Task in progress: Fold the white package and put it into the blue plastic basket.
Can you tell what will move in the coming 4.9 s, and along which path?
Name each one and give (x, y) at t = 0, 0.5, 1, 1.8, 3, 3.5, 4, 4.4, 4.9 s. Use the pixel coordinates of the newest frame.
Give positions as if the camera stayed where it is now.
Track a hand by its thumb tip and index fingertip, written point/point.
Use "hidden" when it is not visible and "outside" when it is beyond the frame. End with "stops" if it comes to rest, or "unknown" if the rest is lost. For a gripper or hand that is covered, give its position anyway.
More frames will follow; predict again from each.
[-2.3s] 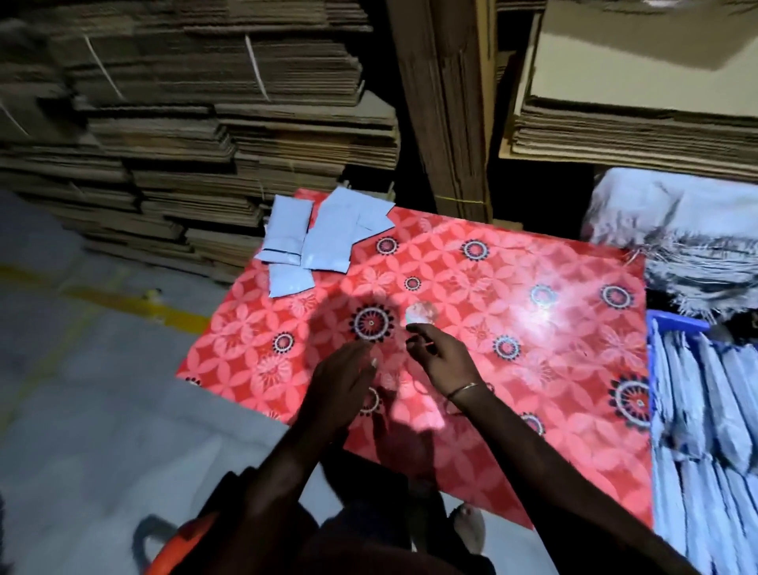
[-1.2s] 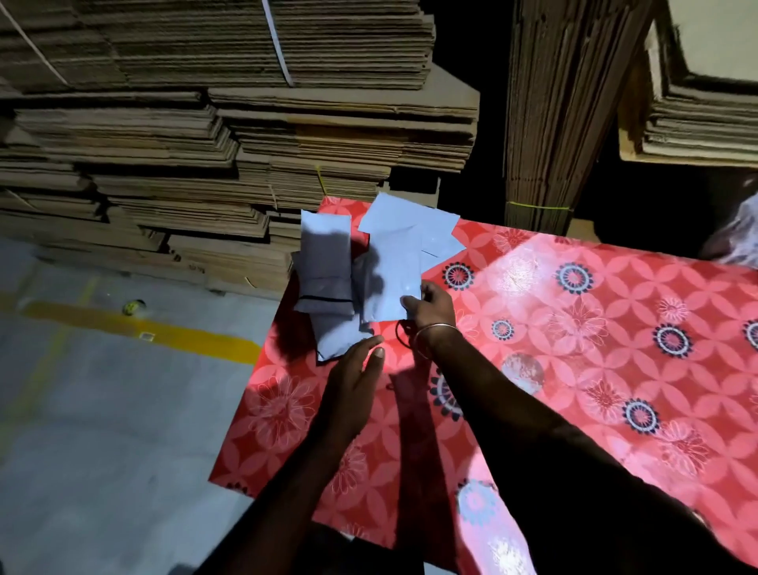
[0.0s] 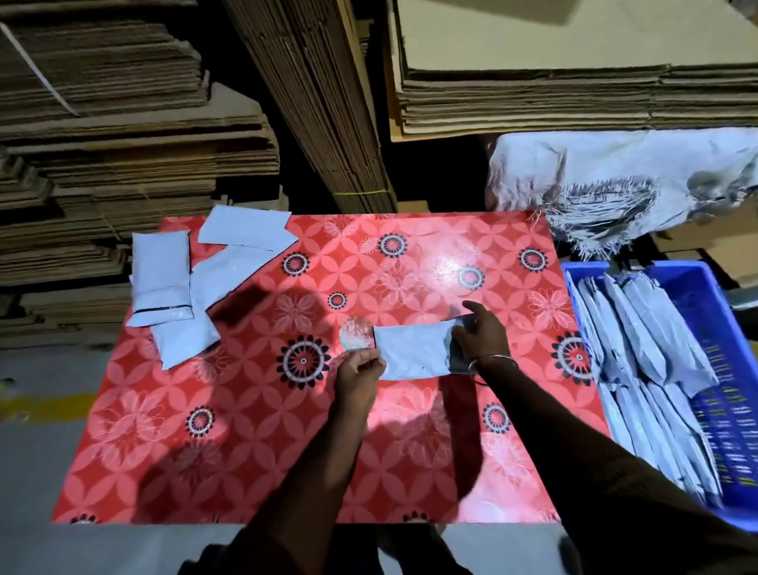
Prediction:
white package with black stripe: (423, 350) (430, 337) (432, 336) (444, 345) (454, 353) (457, 306) (453, 323) stops
left hand: (382, 367)/(382, 356) (417, 345)/(414, 318) (418, 347)/(411, 314) (409, 353)/(391, 318) (390, 338)/(393, 327) (394, 319)/(405, 305) (416, 337)/(414, 334) (421, 322)/(412, 294) (421, 321)/(412, 293)
right hand: (458, 333)/(462, 309) (429, 347)/(423, 322) (428, 348)/(425, 319) (456, 347)/(475, 314) (476, 335)/(469, 319) (482, 320)/(487, 314) (467, 344)/(469, 336) (436, 324)/(440, 298) (436, 324)/(441, 296)

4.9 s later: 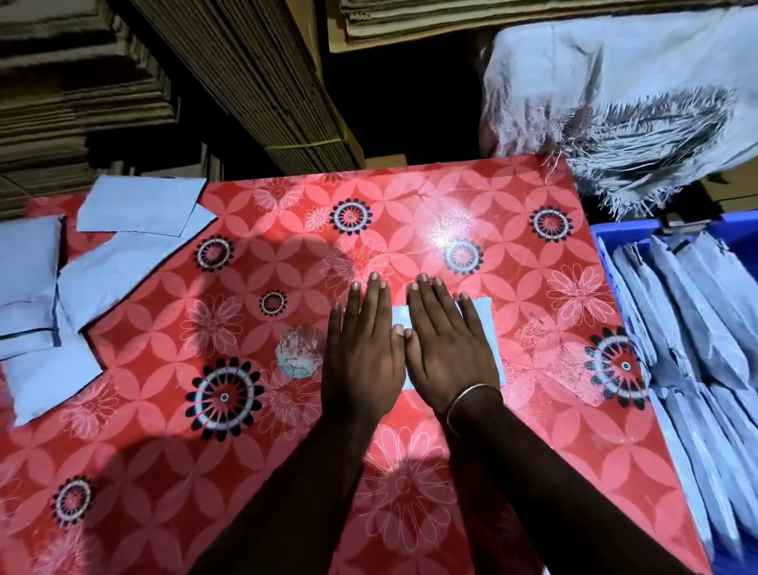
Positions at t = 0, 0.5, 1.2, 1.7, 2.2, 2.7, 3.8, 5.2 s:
white package with black stripe: (426, 345) (428, 343) (421, 346) (419, 349) (424, 348) (423, 353) (611, 440) outside
left hand: (392, 327)/(377, 286) (392, 328)/(378, 286) (379, 359)/(350, 310) (368, 377)/(334, 328) (359, 389)/(331, 335) (365, 350)/(341, 317) (593, 490)/(573, 463) outside
right hand: (415, 330)/(420, 287) (415, 331)/(420, 287) (440, 339)/(464, 292) (477, 343)/(502, 296) (506, 345)/(509, 301) (502, 363)/(516, 329) (633, 436)/(633, 429) outside

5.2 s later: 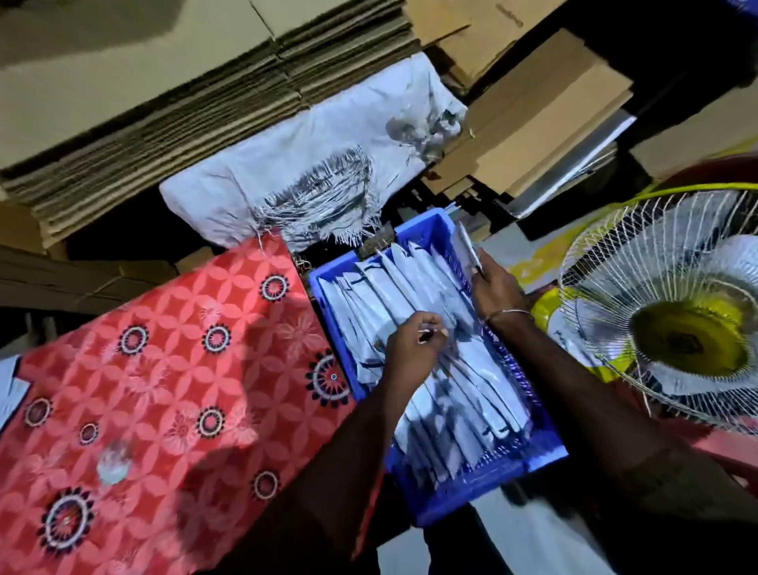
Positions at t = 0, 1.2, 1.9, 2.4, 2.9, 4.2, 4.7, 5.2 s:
white package with black stripe: (467, 255) (447, 280) (451, 284) (451, 284) hidden hidden hidden hidden
white package with black stripe: outside outside outside outside outside outside outside (111, 491)
left hand: (445, 332)/(443, 327) (437, 259)/(442, 265) (378, 303)/(380, 293) (121, 493)/(139, 474) outside outside outside (90, 563)/(97, 562)
right hand: (473, 272)/(472, 252) (459, 301)/(454, 285) (404, 300)/(394, 287) (159, 467)/(160, 445) outside outside outside (132, 485)/(109, 480)

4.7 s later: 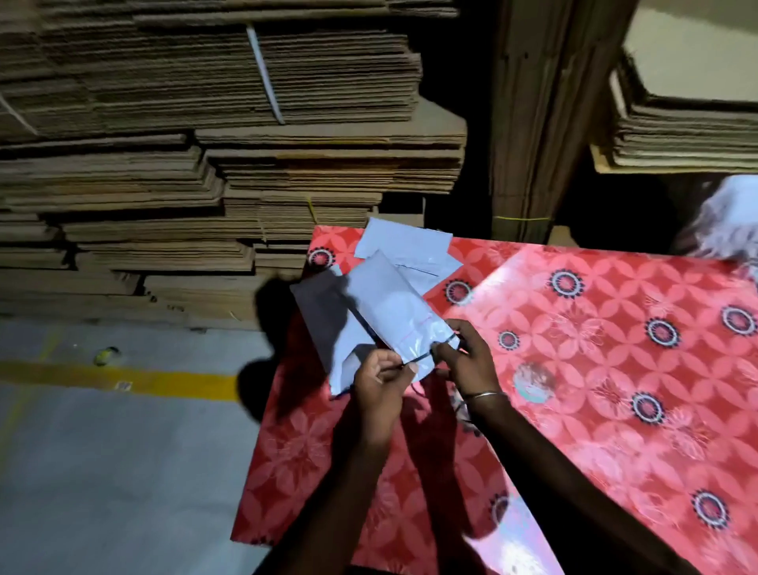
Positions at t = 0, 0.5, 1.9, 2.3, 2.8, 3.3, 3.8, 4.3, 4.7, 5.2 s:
white package with black stripe: (397, 312) (545, 410) (555, 397) (554, 397) (552, 396) (548, 393) (587, 350) (587, 376) (580, 373) (581, 374)
left hand: (415, 370)/(401, 366) (581, 476)/(578, 477) (552, 384)/(541, 348) (548, 385)/(540, 348) (524, 388)/(510, 356) (521, 393)/(498, 364) (541, 363)/(551, 356) (573, 364)/(570, 350) (566, 359)/(554, 329) (569, 357)/(552, 327)
right hand: (434, 352)/(435, 333) (614, 428)/(605, 410) (563, 384)/(562, 352) (565, 383)/(562, 351) (589, 392)/(596, 358) (616, 395)/(622, 362) (667, 377)/(664, 361) (630, 379)/(628, 359) (591, 358)/(587, 331) (587, 356)/(588, 328)

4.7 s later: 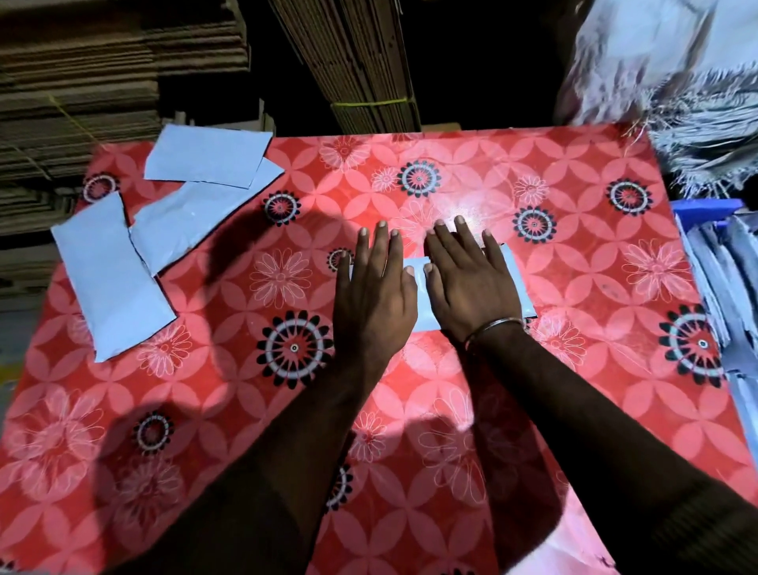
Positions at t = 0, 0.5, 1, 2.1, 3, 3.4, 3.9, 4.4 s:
white package with black stripe: (438, 290) (439, 291) (439, 291) (442, 291) (449, 294) (439, 360) (529, 382) (741, 435)
left hand: (402, 272)/(392, 237) (406, 269)/(389, 234) (405, 272)/(390, 234) (398, 287)/(360, 237) (400, 327)/(381, 269) (429, 397)/(394, 380) (530, 439)/(515, 412) outside
right hand: (434, 267)/(436, 234) (432, 265)/(437, 230) (432, 267)/(436, 230) (487, 274)/(509, 230) (498, 342)/(494, 338) (467, 387)/(477, 363) (562, 393)/(566, 361) outside

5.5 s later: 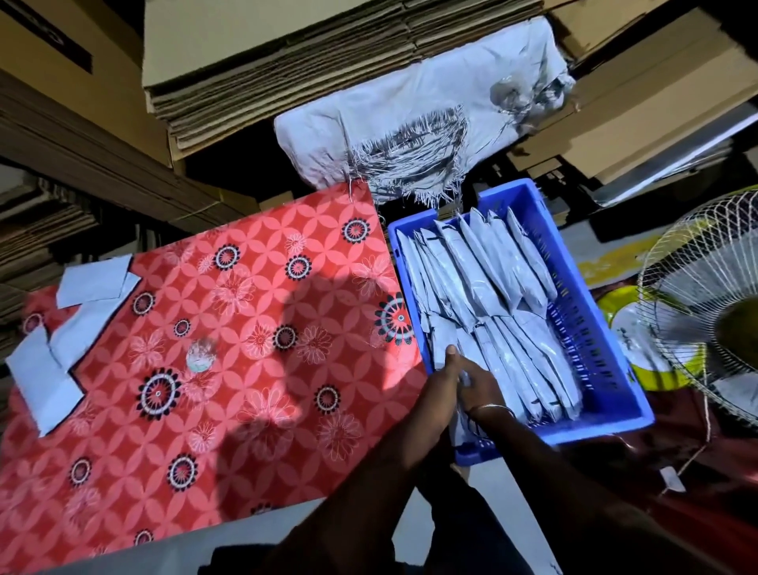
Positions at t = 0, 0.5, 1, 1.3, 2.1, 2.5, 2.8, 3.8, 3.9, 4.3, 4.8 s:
white package with black stripe: (448, 368) (454, 383) stops
plain white package: (44, 379) (44, 379) (44, 379) (44, 379) (42, 378) (57, 400) (127, 409) (217, 365) (223, 364) stops
left hand: (464, 341)/(475, 376) (433, 367)/(447, 378) (268, 432)/(277, 421) (150, 458)/(149, 451) unknown
right hand: (457, 383)/(451, 358) (458, 360)/(452, 347) (288, 377)/(271, 376) (174, 413)/(166, 412) (53, 446)/(52, 407) (69, 433)/(86, 420) (150, 417)/(159, 407) (202, 375)/(209, 346) (203, 372)/(215, 340) (215, 373)/(220, 341) (213, 372)/(216, 340)

